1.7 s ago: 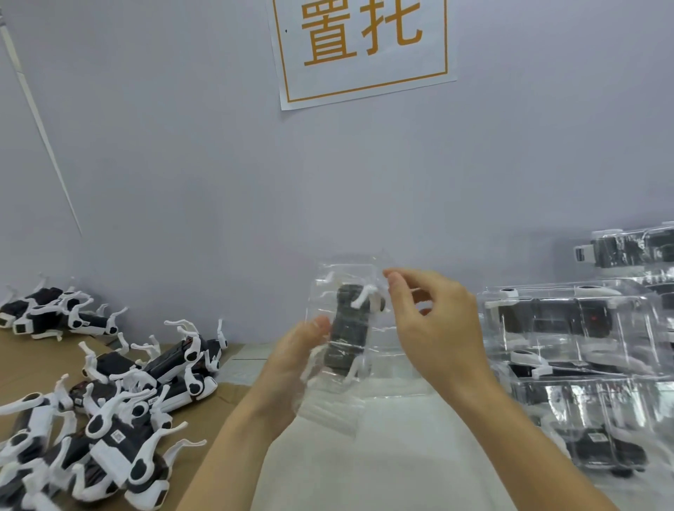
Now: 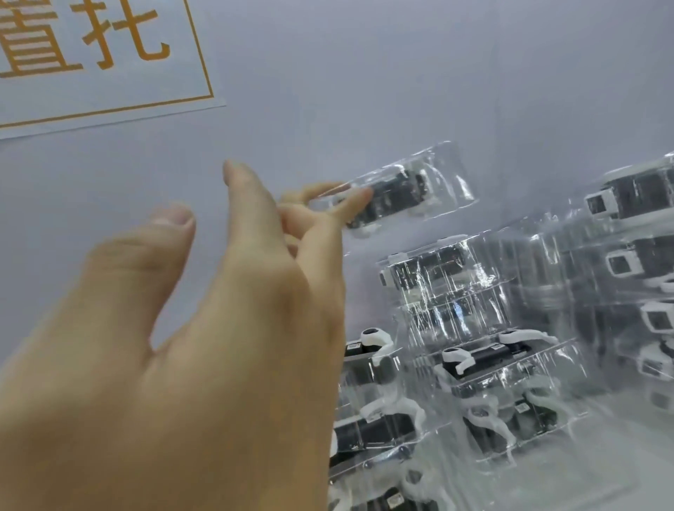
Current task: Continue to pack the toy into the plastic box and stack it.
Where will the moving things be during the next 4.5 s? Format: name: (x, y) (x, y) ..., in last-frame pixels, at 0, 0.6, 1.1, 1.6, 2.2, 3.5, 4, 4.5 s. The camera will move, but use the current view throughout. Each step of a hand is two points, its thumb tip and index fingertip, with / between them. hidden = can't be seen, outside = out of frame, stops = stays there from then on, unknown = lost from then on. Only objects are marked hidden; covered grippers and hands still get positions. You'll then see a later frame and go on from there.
toy robot dog packed in clear plastic box: (365, 356) (365, 356) (365, 356) (313, 356) (344, 362) (341, 344) (573, 431) outside

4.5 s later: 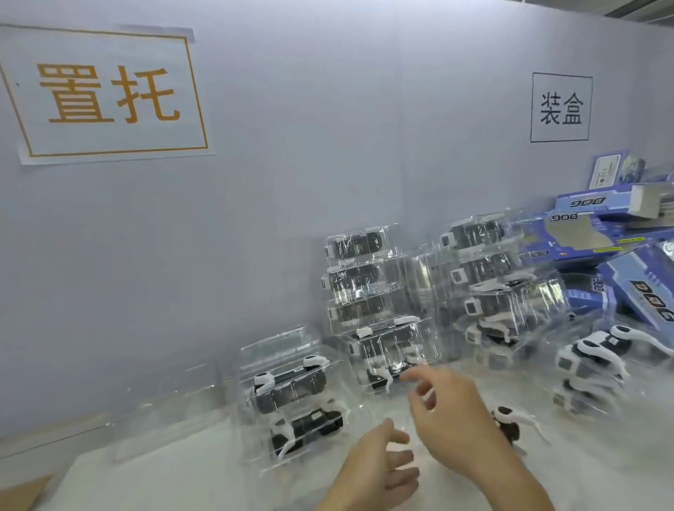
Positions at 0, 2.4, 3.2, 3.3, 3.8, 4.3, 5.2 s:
clear plastic lid: (276, 349) (276, 349) (133, 385) (121, 379) (119, 393) (118, 396) (203, 354)
clear plastic tray: (166, 411) (166, 411) hidden hidden hidden hidden (101, 434)
left hand: (398, 428)/(411, 448) (291, 333)/(282, 315) (147, 386)/(149, 393) (132, 368)/(132, 373) (139, 360)/(143, 364) (104, 359)/(109, 364) (116, 429)/(117, 430)
right hand: (406, 390)/(392, 376) (330, 443)/(314, 431) (311, 465)/(287, 456) (280, 447)/(253, 450) (170, 361)/(173, 362) (189, 373)/(187, 376) (280, 334)/(294, 330)

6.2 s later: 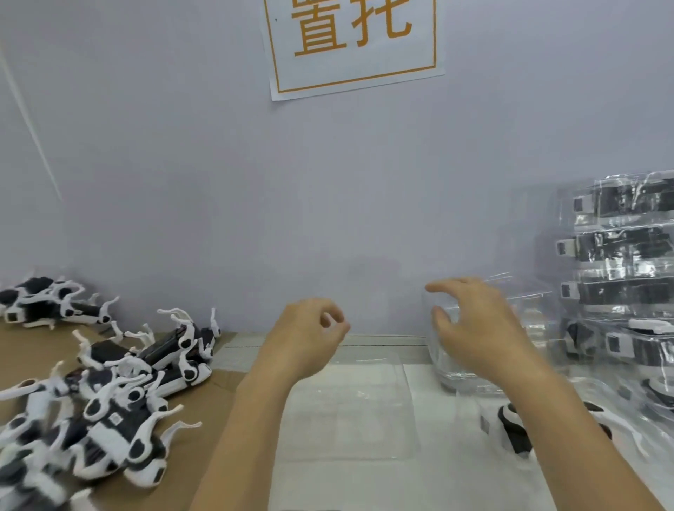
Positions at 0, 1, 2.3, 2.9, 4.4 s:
clear plastic tray: (348, 411) (348, 411) (348, 411) (348, 411) (380, 440)
black and white toy robot dog: hidden (183, 302) (401, 298) (365, 315) (381, 343)
left hand: (350, 320)/(347, 326) (164, 288)/(176, 287) (335, 286)/(340, 273) (361, 289)/(355, 295) (328, 403)/(342, 376)
right hand: (433, 306)/(422, 283) (326, 423)/(302, 395) (416, 299)/(409, 304) (357, 331)/(364, 307) (394, 347)/(365, 334)

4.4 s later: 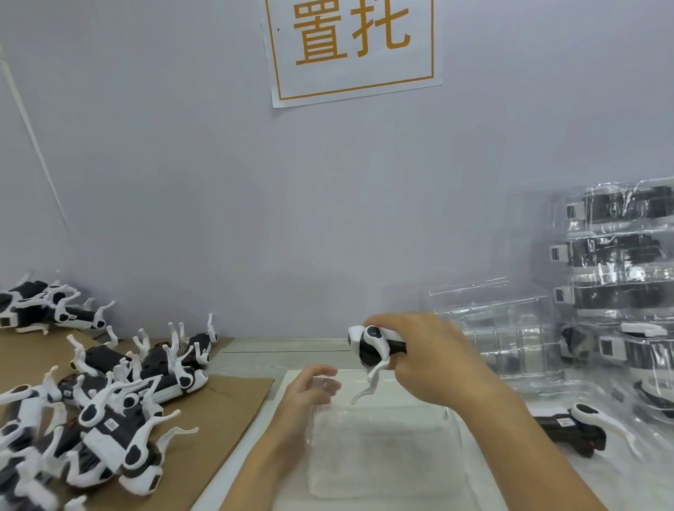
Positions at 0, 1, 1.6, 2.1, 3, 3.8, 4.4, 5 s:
clear plastic tray: (381, 443) (369, 443) (370, 445) (371, 447) (371, 448) (367, 444) (355, 425) (364, 424)
black and white toy robot dog: (381, 346) (359, 394) (360, 398) (358, 406) (360, 411) (359, 413) (349, 403) (364, 398)
left hand: (328, 407)/(342, 380) (333, 393)/(347, 379) (334, 382)/(345, 374) (329, 399)/(343, 376) (326, 408)/(341, 379) (325, 408)/(342, 380) (309, 371)/(330, 349) (381, 381)/(382, 381)
right hand: (394, 350)/(365, 337) (351, 406)/(340, 389) (352, 402)/(343, 396) (353, 408)/(345, 408) (348, 422)/(336, 400) (349, 408)/(347, 417) (378, 395)/(368, 377) (390, 390)/(376, 367)

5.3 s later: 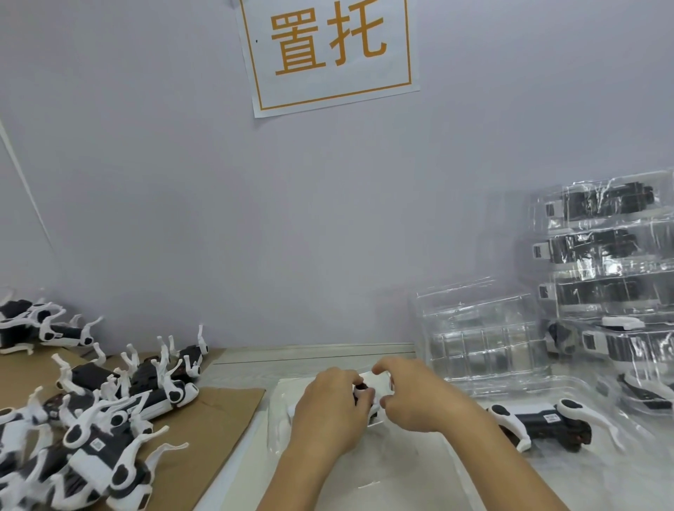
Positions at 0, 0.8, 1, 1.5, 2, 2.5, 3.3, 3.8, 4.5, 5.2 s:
clear plastic tray: (353, 434) (348, 434) (352, 434) (349, 430) (348, 427) (347, 370) (343, 431) (341, 449) stops
black and white toy robot dog: (361, 400) (348, 406) (350, 406) (346, 405) (347, 405) (348, 370) (334, 405) (328, 420) (341, 418) (344, 413)
left hand: (369, 380)/(365, 383) (337, 378)/(327, 359) (341, 385)/(331, 378) (365, 427)/(347, 395) (367, 439)/(349, 391) (374, 413)/(352, 355) (355, 430)/(340, 359) (312, 373)/(319, 377) (311, 387)/(318, 377) (297, 398)/(311, 378)
right hand: (382, 395)/(369, 362) (382, 394)/(369, 370) (384, 397)/(369, 371) (383, 395)/(370, 370) (385, 394)/(370, 370) (362, 363)/(358, 341) (337, 376)/(328, 376) (319, 425)/(304, 403) (347, 418)/(333, 396) (363, 391)/(364, 378)

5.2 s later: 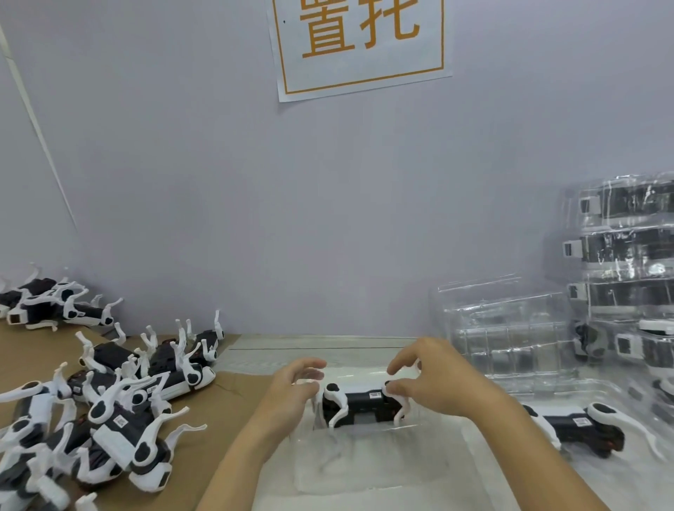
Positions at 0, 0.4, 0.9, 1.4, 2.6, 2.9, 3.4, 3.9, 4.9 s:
clear plastic tray: (360, 437) (360, 441) (356, 433) (359, 430) (350, 338) (349, 331) (347, 317) (303, 311) (304, 316)
black and white toy robot dog: (362, 405) (368, 407) (356, 407) (357, 408) (351, 327) (348, 318) (341, 320) (311, 304) (313, 310)
left hand: (314, 387)/(329, 367) (376, 383)/(367, 397) (353, 384)/(353, 379) (375, 458)/(364, 395) (369, 389)/(351, 336) (363, 384)/(348, 331) (372, 360)/(344, 317) (273, 305)/(306, 310) (272, 314)/(311, 313)
right hand: (383, 384)/(384, 371) (385, 385)/(386, 375) (384, 382)/(385, 376) (386, 380)/(385, 373) (393, 328)/(380, 302) (392, 323)/(380, 295) (410, 300)/(403, 273) (374, 313)/(365, 298) (330, 345)/(322, 342)

